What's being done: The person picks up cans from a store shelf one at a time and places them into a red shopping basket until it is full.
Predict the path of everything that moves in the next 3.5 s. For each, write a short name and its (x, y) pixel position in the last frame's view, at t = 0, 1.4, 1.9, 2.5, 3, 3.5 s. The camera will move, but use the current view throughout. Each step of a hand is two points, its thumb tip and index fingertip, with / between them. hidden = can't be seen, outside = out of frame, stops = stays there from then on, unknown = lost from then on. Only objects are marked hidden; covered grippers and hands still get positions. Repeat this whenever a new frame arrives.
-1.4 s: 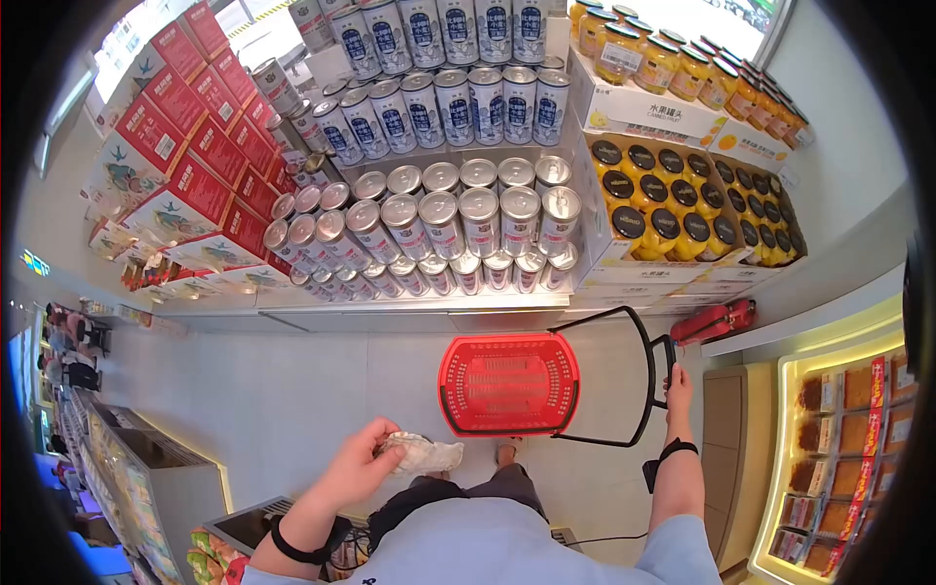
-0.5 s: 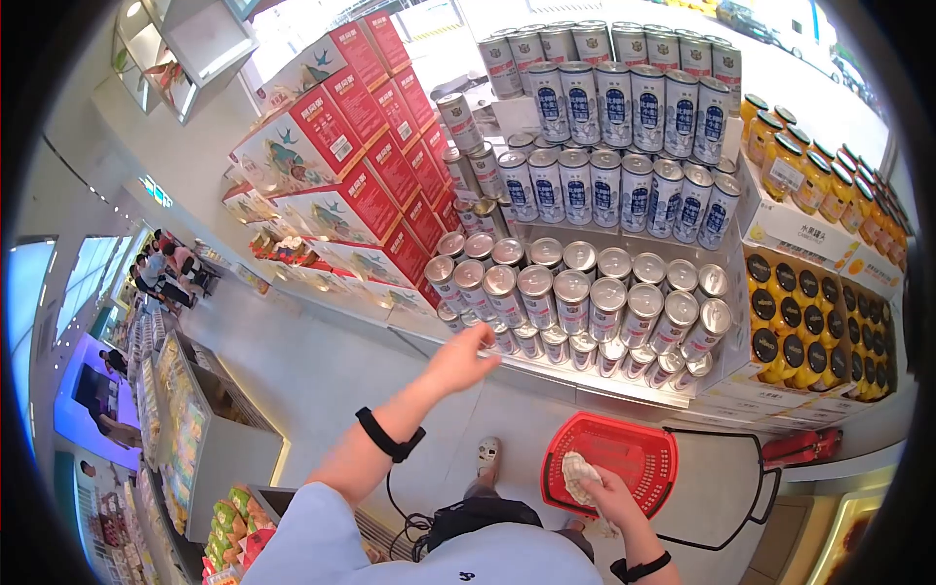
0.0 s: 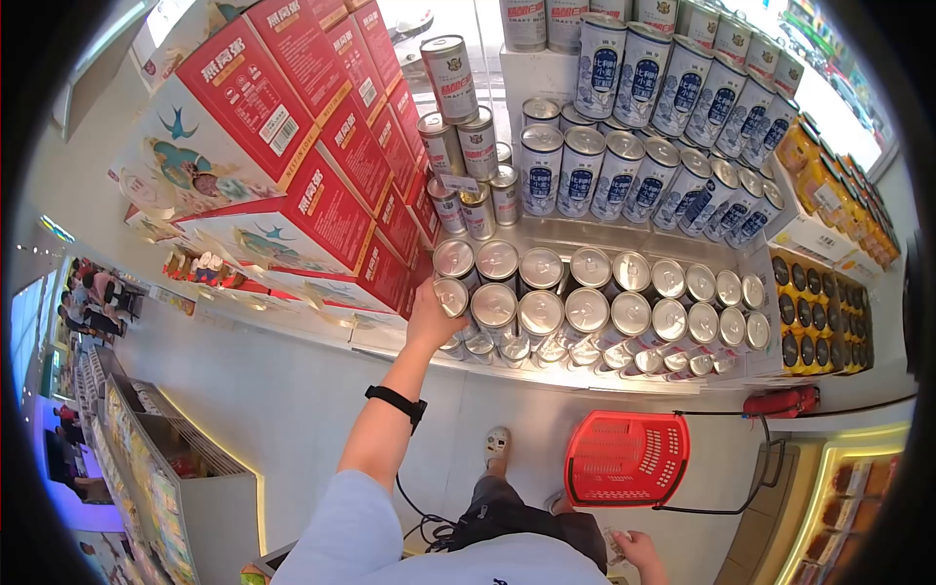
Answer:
crumpled white cloth: (614, 546) hidden hidden hidden hidden outside
silver beer can: (449, 298) hidden (595, 432) stops
silver beer can: (494, 309) (494, 309) (494, 309) (497, 304) (541, 405) (621, 472)

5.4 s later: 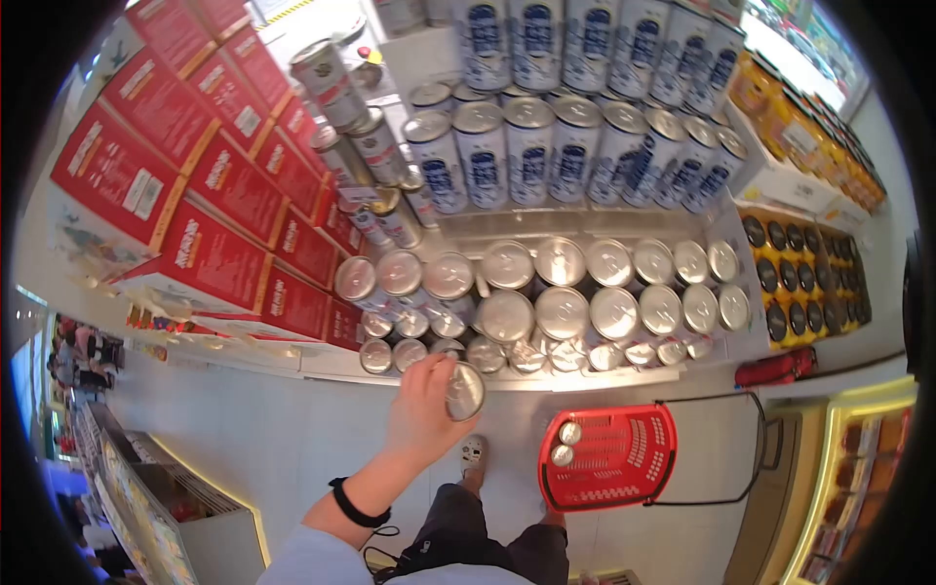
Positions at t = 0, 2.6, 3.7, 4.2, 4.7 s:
silver beer can: (461, 389) (593, 433) stops
silver beer can: (358, 281) (426, 430) (584, 454) stops
left hand: (473, 414)/(452, 360) (430, 467)/(433, 411) (590, 465)/(598, 457) unknown
right hand: (585, 579)/(590, 584) outside outside unknown

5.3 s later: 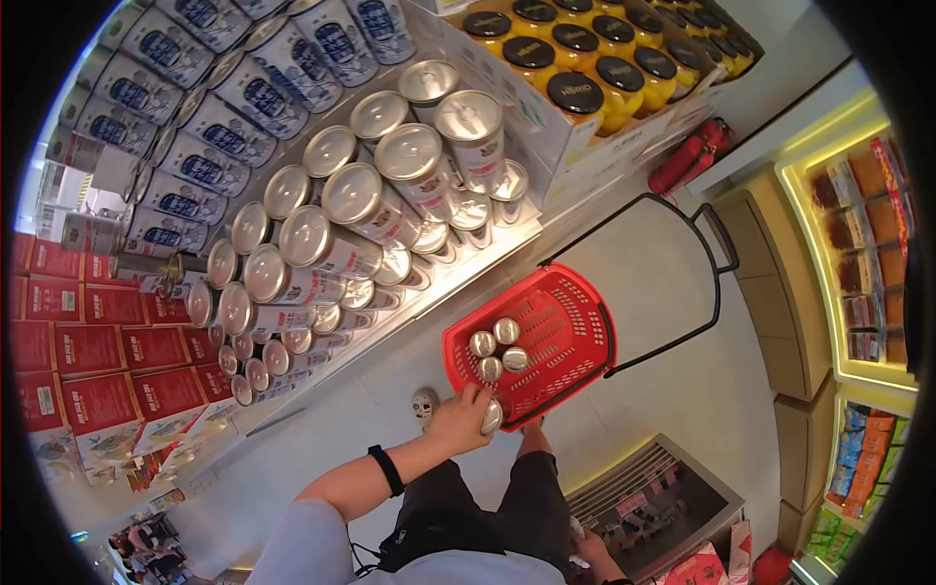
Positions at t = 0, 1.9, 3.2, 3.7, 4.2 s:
silver beer can: (488, 415) (529, 319) stops
silver beer can: (202, 304) (204, 301) (536, 343) stops
left hand: (488, 436)/(489, 393) (213, 325)/(190, 286) (546, 352)/(553, 342) (564, 389)/(563, 372) unknown
right hand: (570, 538)/(574, 540) (522, 510)/(549, 503) (578, 545)/(578, 551) (579, 520)/(582, 517) unknown

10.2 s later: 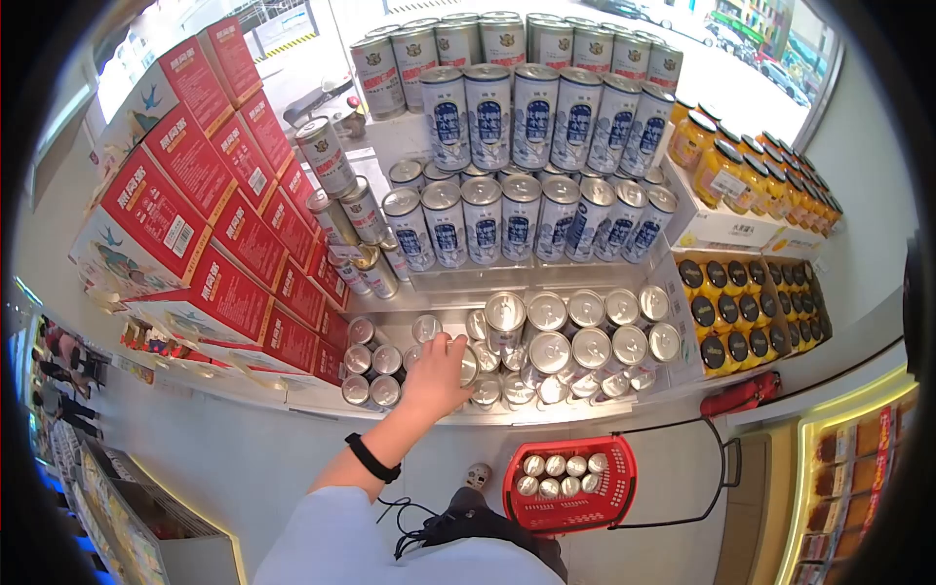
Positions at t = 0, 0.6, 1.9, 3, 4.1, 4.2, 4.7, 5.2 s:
silver beer can: (459, 366) (591, 514) (608, 504) (595, 496) stops
silver beer can: (505, 319) (505, 319) (505, 319) (505, 319) (512, 434) (540, 473) (593, 513) (596, 513)
left hand: (469, 404)/(469, 354) (588, 525)/(612, 507) (607, 506)/(617, 505) (573, 483)/(573, 472) (513, 455)/(524, 409) (539, 494)/(550, 453) (589, 516)/(610, 509) (599, 513)/(611, 512)

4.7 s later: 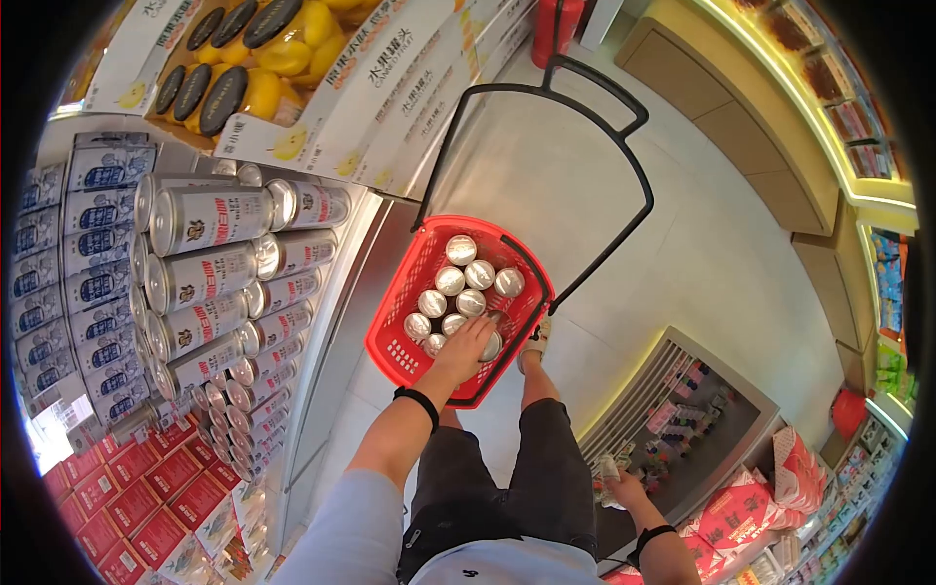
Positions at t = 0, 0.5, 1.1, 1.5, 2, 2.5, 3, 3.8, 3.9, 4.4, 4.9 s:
crumpled white cloth: (605, 471) (593, 470) (590, 460) (587, 453) (576, 466) (564, 480) (550, 494) (585, 488) (582, 482) hidden hidden
silver beer can: (487, 341) (507, 321) (496, 304) stops
silver beer can: (143, 347) (143, 347) (143, 347) (143, 347) (143, 347) (142, 355) (200, 501) (460, 337) (466, 338) (482, 336) (474, 329)
left hand: (478, 357)/(493, 324) (502, 324)/(518, 306) (501, 311)/(508, 298) (473, 372)/(472, 351) (142, 407)/(113, 386) (152, 381)/(123, 345) (211, 530)/(171, 500) (453, 357)/(445, 319) (458, 357)/(452, 319) (485, 344)/(494, 329) (486, 343)/(492, 329)
right hand: (605, 479)/(609, 477) (591, 478)/(593, 476) (592, 468)/(591, 464) (585, 463)/(591, 459) (549, 456)/(561, 446) (539, 519)/(553, 514) (544, 503)/(556, 495) (582, 495)/(586, 493) (581, 490)/(586, 488) (574, 488)/(577, 487) (571, 484)/(573, 477)

